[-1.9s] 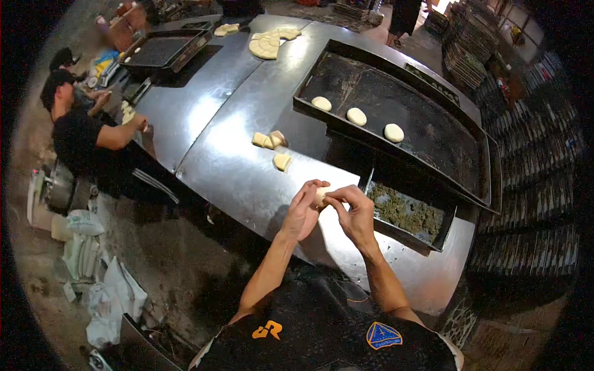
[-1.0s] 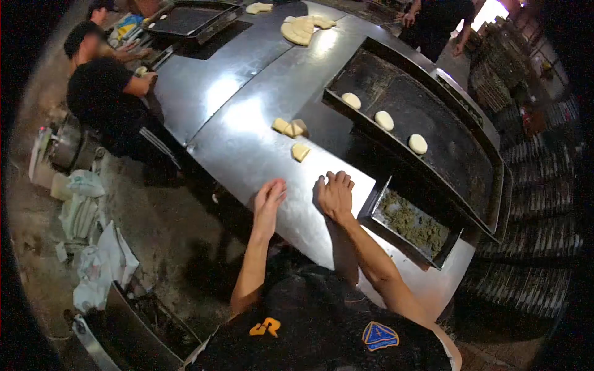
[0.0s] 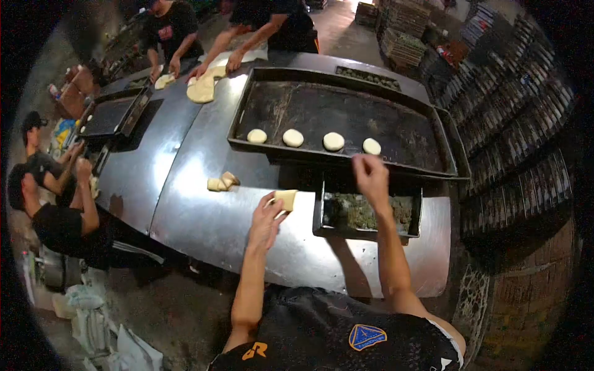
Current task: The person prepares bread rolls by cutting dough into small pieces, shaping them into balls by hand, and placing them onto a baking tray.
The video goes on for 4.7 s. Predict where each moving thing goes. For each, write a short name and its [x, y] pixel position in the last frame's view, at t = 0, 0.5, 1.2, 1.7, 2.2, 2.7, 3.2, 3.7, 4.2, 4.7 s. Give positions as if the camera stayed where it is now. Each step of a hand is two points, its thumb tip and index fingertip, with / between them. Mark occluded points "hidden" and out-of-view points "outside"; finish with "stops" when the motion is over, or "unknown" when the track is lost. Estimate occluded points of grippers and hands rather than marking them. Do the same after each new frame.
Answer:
pale dough piece: [285, 199] [319, 225] [318, 220] [324, 214] [317, 226] [289, 224] [273, 230] [283, 234] [317, 214] [356, 188]
left hand: [279, 201]/[277, 194] [316, 225]/[315, 220] [310, 214]/[317, 216] [316, 211]/[322, 211] [312, 225]/[316, 211] [277, 223]/[285, 223] [266, 220]/[270, 219] [241, 223]/[241, 215] [214, 216]/[216, 214] [214, 185]/[204, 180]
right hand: [355, 162]/[354, 161] [340, 215]/[340, 207] [355, 209]/[356, 202] [325, 224]/[331, 204] [319, 221]/[318, 211] [289, 229]/[289, 220] [279, 230]/[278, 222] [283, 228]/[285, 225] [256, 221]/[262, 210] [359, 194]/[360, 186]

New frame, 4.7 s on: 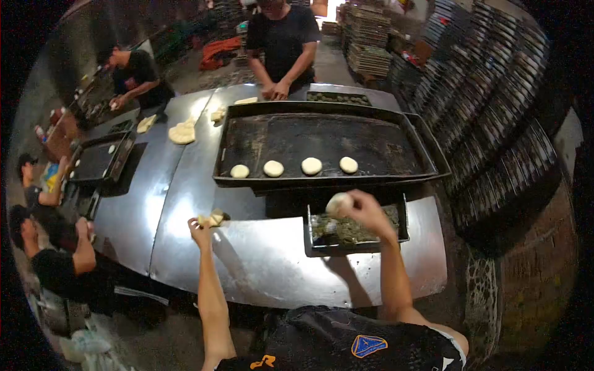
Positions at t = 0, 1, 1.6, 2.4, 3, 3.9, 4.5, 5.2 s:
pale dough piece: [339, 205] [373, 164] stops
pale dough piece: [201, 222] [308, 255] [285, 250] [303, 243] [281, 253] [276, 266] [337, 223] [395, 175]
pale dough piece: [212, 222] [212, 222] [212, 222] [212, 222] [212, 222] [212, 222] [212, 222] [231, 217]
left hand: [206, 221]/[196, 218] [305, 256]/[304, 251] [284, 249]/[286, 245] [297, 241]/[303, 237] [279, 253]/[282, 241] [230, 263]/[232, 256] [214, 261]/[217, 259] [235, 218]/[230, 214]
right hand: [341, 210]/[342, 202] [323, 235]/[323, 235] [381, 195]/[382, 197] [308, 252]/[304, 238] [286, 256]/[281, 246] [272, 262]/[276, 260] [253, 254]/[256, 244] [395, 179]/[397, 175]

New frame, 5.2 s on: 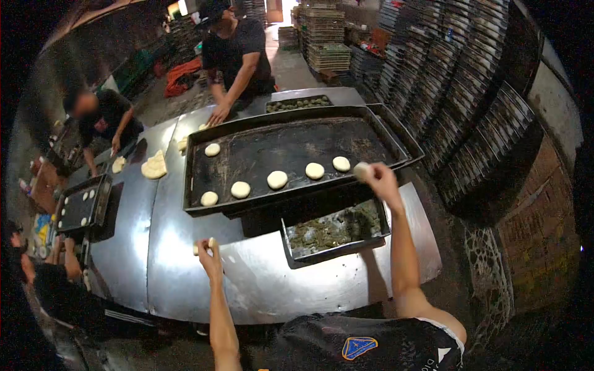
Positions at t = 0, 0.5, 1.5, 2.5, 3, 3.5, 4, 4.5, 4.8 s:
pale dough piece: [363, 172] [376, 160] stops
pale dough piece: [210, 244] [235, 259] [274, 271] [254, 278] [256, 280] [272, 266] [301, 233] [305, 231] [302, 238]
left hand: [214, 244]/[208, 241] [232, 260]/[228, 255] [272, 270]/[276, 267] [248, 277]/[254, 273] [249, 280]/[254, 276] [262, 266]/[270, 264] [298, 232]/[302, 229] [304, 231]/[303, 227] [294, 241]/[296, 231]
right hand: [362, 176]/[364, 171] [339, 164]/[342, 153] [316, 224]/[319, 219] [341, 227]/[342, 215] [329, 230]/[326, 219] [328, 224]/[327, 221] [310, 237]/[305, 227] [309, 233]/[306, 223] [307, 236]/[306, 231]

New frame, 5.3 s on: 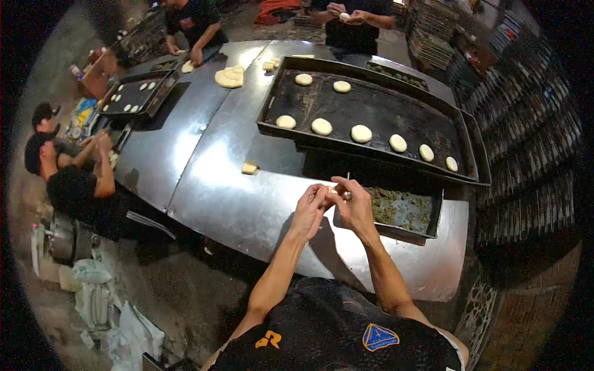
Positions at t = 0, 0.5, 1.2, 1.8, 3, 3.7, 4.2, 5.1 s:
pale dough piece: [331, 193] [300, 211] [301, 219] [314, 108] [294, 99] stops
pale dough piece: [250, 168] [250, 168] [250, 168] [248, 167] [301, 219] [334, 196] [372, 194] [372, 183]
left hand: [321, 188]/[325, 188] [284, 203]/[288, 197] [229, 217]/[234, 214] [254, 166]/[246, 163] [299, 216]/[302, 215] [330, 192]/[335, 195] [371, 189]/[373, 188] [368, 179]/[370, 178]
right hand: [331, 194]/[333, 185] [301, 212]/[301, 208] [289, 190]/[291, 187] [308, 116]/[311, 108] [400, 193]/[412, 190] [379, 197]/[381, 194] [381, 197]/[380, 189] [382, 197]/[384, 188]

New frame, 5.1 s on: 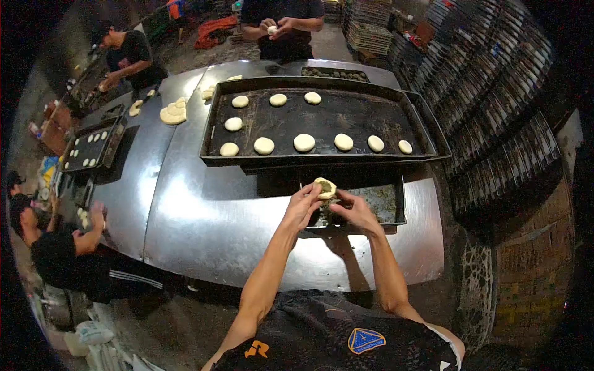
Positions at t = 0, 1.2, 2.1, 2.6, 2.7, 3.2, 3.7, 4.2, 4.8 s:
pale dough piece: [324, 188] [265, 214] [261, 238] [266, 241] [261, 234] [262, 121] stops
left hand: [318, 186]/[321, 184] [258, 207]/[261, 203] [193, 276]/[195, 269] [201, 259]/[205, 252] [203, 262]/[207, 255] [192, 278]/[194, 272] [217, 253]/[220, 248] [256, 267]/[257, 262] [214, 330]/[211, 323]
right hand: [337, 200]/[337, 190] [271, 214]/[270, 206] [248, 207]/[254, 198] [269, 240]/[270, 234] [266, 232]/[266, 223] [263, 126]/[266, 126] [322, 256]/[321, 252] [368, 248]/[386, 237] [242, 321]/[236, 317]

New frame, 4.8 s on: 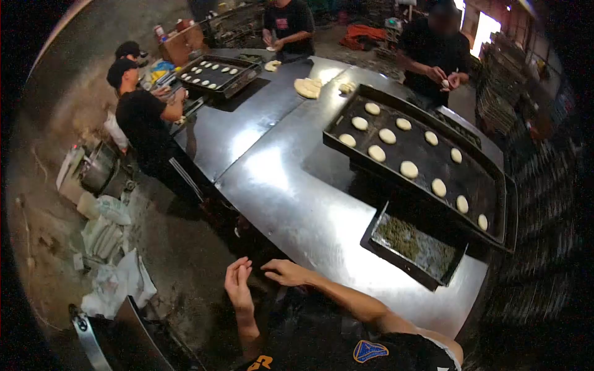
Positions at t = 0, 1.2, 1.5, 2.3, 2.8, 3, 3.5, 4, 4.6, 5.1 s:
cut dough chunk: hidden [299, 87] [303, 87] [273, 168] [186, 225] [261, 245] [228, 237] [330, 213] [342, 204] [353, 196]
cut dough chunk: hidden hidden hidden [288, 189] [294, 198] stops
cut dough chunk: hidden hidden hidden [283, 184] [201, 230] [278, 231] [318, 202] [313, 205] stops
left hand: [243, 265]/[244, 260] [299, 96]/[295, 96] [307, 90]/[302, 90] [271, 170]/[272, 170] [182, 232]/[182, 224] [258, 240]/[259, 231] [229, 233]/[226, 227] [326, 222]/[327, 209] [343, 206]/[346, 207] [348, 194]/[353, 199]
right hand: [268, 277]/[264, 271] [306, 191]/[314, 183] [309, 194]/[315, 186] [279, 187]/[283, 182] [286, 207]/[297, 194] [280, 224]/[273, 224] [307, 204]/[307, 203] [330, 216]/[333, 215] [401, 219]/[414, 214] [407, 217]/[408, 217]

